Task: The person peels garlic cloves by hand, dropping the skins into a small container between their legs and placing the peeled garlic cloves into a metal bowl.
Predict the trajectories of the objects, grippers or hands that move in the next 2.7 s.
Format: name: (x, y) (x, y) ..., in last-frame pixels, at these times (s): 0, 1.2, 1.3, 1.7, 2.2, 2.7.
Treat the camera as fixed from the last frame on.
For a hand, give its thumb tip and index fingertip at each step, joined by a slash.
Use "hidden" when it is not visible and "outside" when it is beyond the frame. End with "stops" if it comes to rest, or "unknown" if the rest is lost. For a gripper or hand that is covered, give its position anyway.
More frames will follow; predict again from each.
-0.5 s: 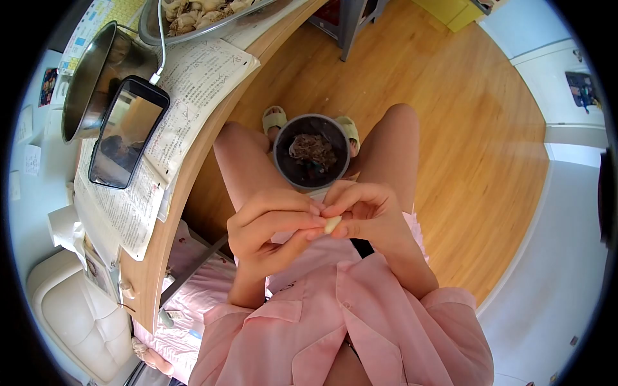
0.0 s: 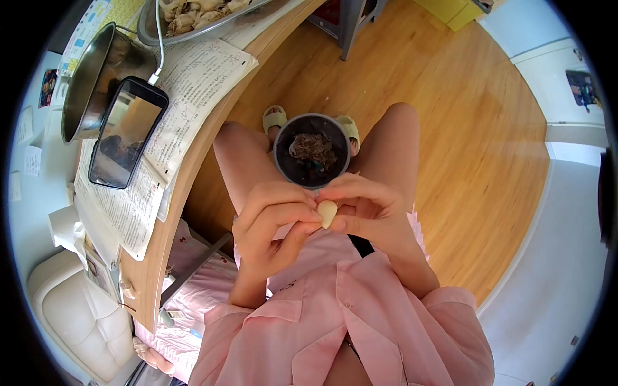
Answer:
left hand: (322, 217)/(314, 211) (327, 218)/(325, 208) (326, 218)/(324, 207) (329, 219)/(327, 207) (322, 217)/(318, 209) (326, 215)/(319, 198)
right hand: (333, 226)/(323, 192) (347, 204)/(329, 205) (342, 203)/(328, 208) (343, 208)/(332, 210) (335, 213)/(334, 208) (341, 200)/(329, 195)

